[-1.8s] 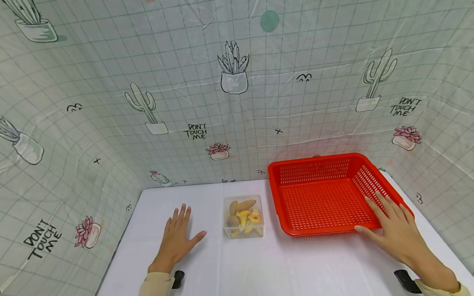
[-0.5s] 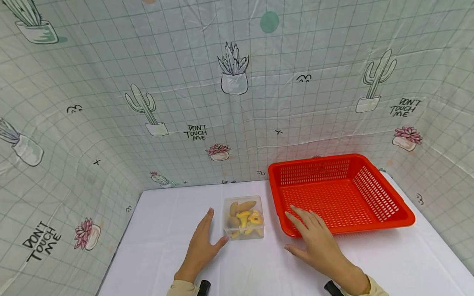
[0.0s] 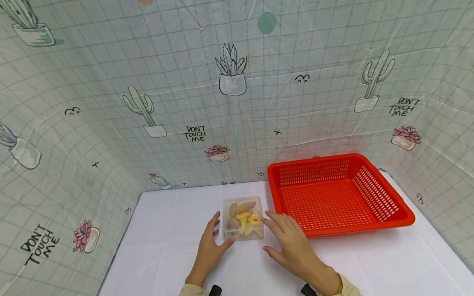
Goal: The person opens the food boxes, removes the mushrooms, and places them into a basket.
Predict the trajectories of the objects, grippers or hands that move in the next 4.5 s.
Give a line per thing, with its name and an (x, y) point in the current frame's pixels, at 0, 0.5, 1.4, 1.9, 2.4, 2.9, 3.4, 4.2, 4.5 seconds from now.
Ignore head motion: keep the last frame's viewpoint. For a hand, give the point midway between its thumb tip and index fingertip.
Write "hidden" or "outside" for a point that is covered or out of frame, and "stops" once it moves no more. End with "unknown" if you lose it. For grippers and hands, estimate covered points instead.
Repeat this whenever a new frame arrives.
right hand: (265, 233) (250, 233) (246, 226) (244, 227) (244, 227) (244, 226) (243, 220) (250, 202) (254, 196)

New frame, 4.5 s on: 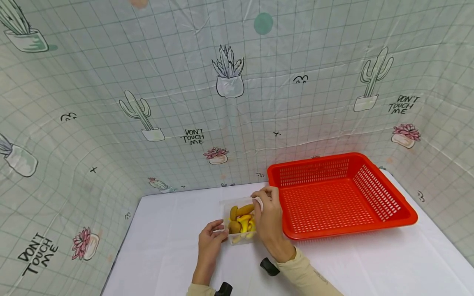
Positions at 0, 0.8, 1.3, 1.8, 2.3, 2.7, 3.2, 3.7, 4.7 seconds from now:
small yellow chanterelle mushroom: (244, 222) (244, 222) (244, 222) (244, 222) (244, 222) (244, 222) (243, 224) (242, 221) (264, 210)
right hand: (254, 198) (255, 188) (254, 185) (255, 190) (251, 211) (247, 217) (247, 218) (247, 218) (271, 208)

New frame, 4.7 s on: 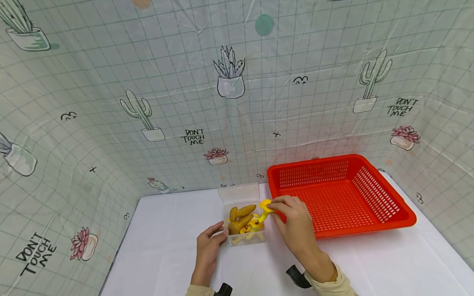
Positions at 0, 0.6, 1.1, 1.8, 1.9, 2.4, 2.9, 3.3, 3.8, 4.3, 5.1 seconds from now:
small yellow chanterelle mushroom: (265, 210) (291, 205) (298, 229) stops
right hand: (272, 209) (296, 204) (288, 210) (263, 223) (260, 224) (256, 224) (255, 223) (254, 221) (254, 218) (255, 218) (263, 215)

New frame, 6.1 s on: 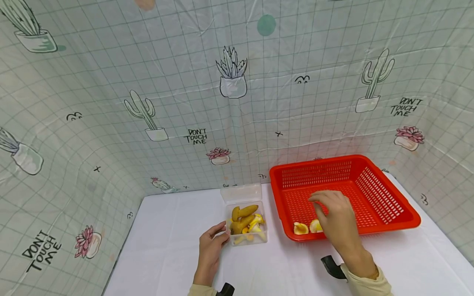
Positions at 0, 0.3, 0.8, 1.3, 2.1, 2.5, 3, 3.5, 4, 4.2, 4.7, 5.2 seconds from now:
large tan long-stemmed mushroom: (245, 211) (245, 211) (245, 211) (245, 211) (236, 215) (236, 215) (239, 216) (239, 215) (249, 212) (257, 208) (283, 204) (303, 202)
right hand: (312, 202) (293, 211) (267, 219) (250, 216) (238, 214) (239, 215) (240, 214) (241, 211) (252, 207) (259, 206) (286, 203) (306, 200)

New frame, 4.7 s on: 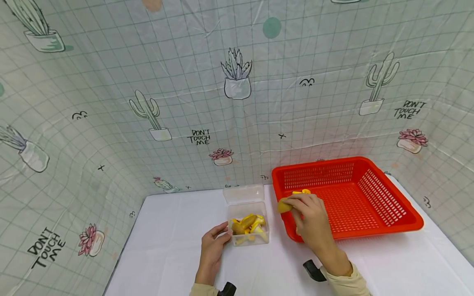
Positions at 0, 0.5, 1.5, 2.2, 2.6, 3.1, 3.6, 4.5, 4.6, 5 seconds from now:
large tan long-stemmed mushroom: (286, 206) (306, 203) (331, 191) stops
right hand: (289, 204) (308, 201) (283, 210) (249, 219) (242, 221) (238, 226) (238, 226) (243, 218) (243, 217) (249, 217)

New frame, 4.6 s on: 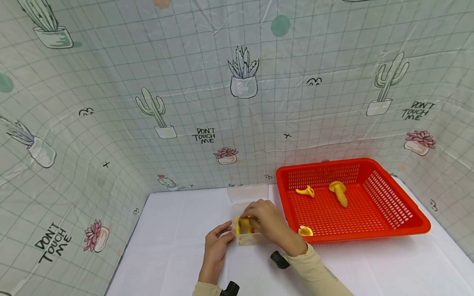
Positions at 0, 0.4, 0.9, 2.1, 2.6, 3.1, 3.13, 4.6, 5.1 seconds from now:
large tan long-stemmed mushroom: (246, 224) (254, 221) (268, 217) (319, 207) (321, 208) (325, 213) stops
right hand: (247, 217) (253, 216) (269, 214) (318, 204) (320, 205) (292, 213) (290, 214) (258, 223) (258, 224)

